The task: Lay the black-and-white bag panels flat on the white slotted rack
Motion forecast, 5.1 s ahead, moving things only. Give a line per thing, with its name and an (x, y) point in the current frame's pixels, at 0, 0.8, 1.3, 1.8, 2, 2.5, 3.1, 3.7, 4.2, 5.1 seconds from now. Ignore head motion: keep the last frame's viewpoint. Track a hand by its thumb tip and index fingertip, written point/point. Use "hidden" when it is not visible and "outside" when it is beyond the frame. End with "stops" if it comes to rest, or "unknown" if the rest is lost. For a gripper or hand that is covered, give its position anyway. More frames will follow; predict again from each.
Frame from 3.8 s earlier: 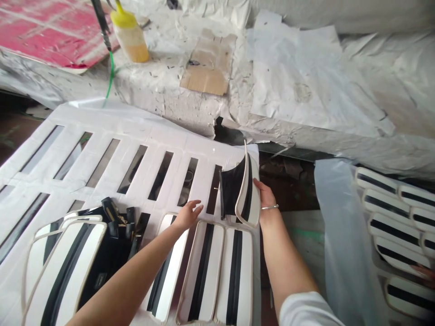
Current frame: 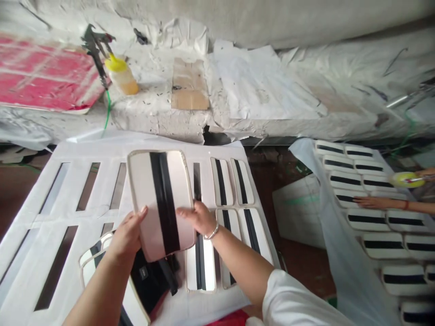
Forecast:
white bag panel with black stripe: (163, 205) (209, 180) (207, 175) (197, 178) (189, 180) (197, 182) (200, 181) (200, 183) (200, 181) (202, 177)
white bag panel with black stripe: (124, 303) (124, 303) (124, 303) (124, 303) (124, 303) (124, 303) (124, 303) (124, 303) (124, 303) (45, 316)
left hand: (151, 209)/(157, 214) (212, 175)/(213, 178) (199, 182)/(200, 187) (190, 186)/(191, 189) (186, 186)/(186, 189) (193, 192)/(189, 198) (194, 190)/(191, 196) (193, 195)/(193, 202) (193, 201)/(187, 206) (72, 308)/(77, 309)
right hand: (177, 210)/(177, 209) (215, 179)/(211, 180) (208, 178)/(209, 182) (201, 180)/(201, 180) (197, 183)/(196, 182) (207, 192)/(207, 193) (205, 192)/(210, 192) (189, 172)/(190, 165) (191, 173)/(193, 166) (105, 292)/(118, 282)

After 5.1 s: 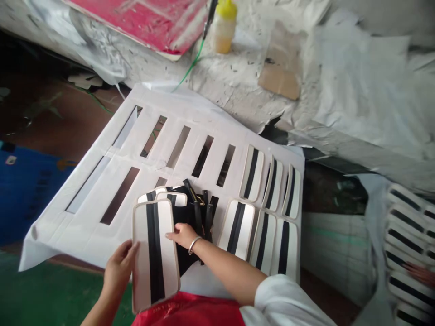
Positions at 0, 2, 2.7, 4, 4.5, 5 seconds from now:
white bag panel with black stripe: (155, 254) (229, 165) stops
white bag panel with black stripe: hidden (169, 218) (168, 227) (7, 264) (27, 185) (76, 181)
left hand: (141, 242)/(139, 242) (217, 181)/(215, 184) (163, 193)/(160, 198) outside (8, 172)/(21, 179) (59, 170)/(58, 180)
right hand: (163, 240)/(170, 235) (227, 159)/(232, 150) (224, 168)/(228, 160) outside/(11, 253) (20, 173)/(42, 173) (79, 174)/(85, 180)

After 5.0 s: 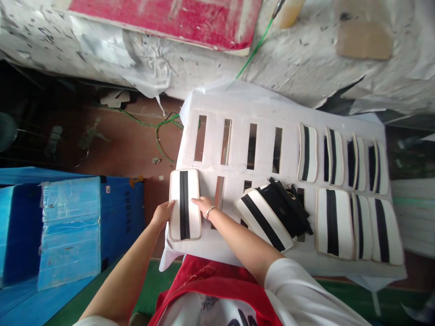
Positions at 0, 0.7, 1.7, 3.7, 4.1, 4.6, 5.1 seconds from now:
white bag panel with black stripe: (184, 205) (191, 200) stops
white bag panel with black stripe: (264, 221) (264, 221) (264, 221) hidden (220, 207) (218, 205) (218, 203)
left hand: (176, 200)/(175, 208) (181, 196)/(177, 205) (184, 201)/(176, 207) (197, 221)/(203, 209) (203, 205)/(204, 206) (204, 211)/(202, 220) (207, 209)/(204, 214)
right hand: (188, 199)/(191, 203) (198, 203)/(201, 208) (185, 192)/(183, 179) unknown

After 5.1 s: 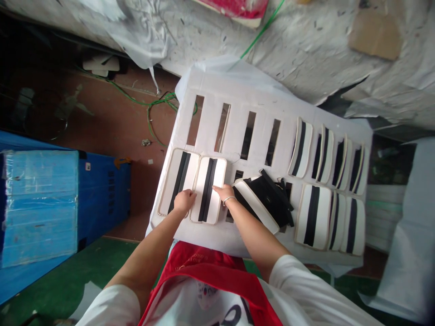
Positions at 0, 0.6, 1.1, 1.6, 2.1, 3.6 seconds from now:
left hand: (196, 194)/(193, 199) (191, 191)/(187, 193) (168, 179)/(166, 185) (168, 178)/(165, 183) (180, 180)/(181, 172) (195, 197)/(190, 193)
right hand: (212, 187)/(217, 191) (203, 182)/(203, 168) unknown

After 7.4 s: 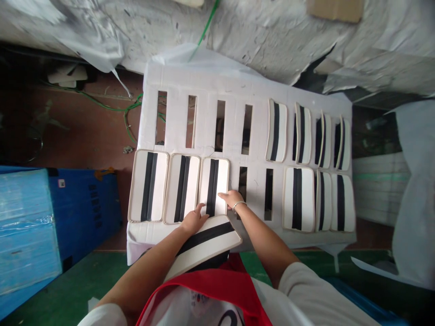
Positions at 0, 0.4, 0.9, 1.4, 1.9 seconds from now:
white bag panel with black stripe: (203, 243) (203, 243) (203, 248) (254, 212) (259, 188)
left hand: (207, 215)/(204, 205) (212, 210)/(209, 195) (208, 221)/(202, 228) (227, 183)/(228, 187) (248, 196)/(247, 198)
right hand: (218, 195)/(224, 201) (204, 179)/(203, 166) (231, 171)/(227, 167) (269, 217)/(251, 211) (262, 189)/(264, 195)

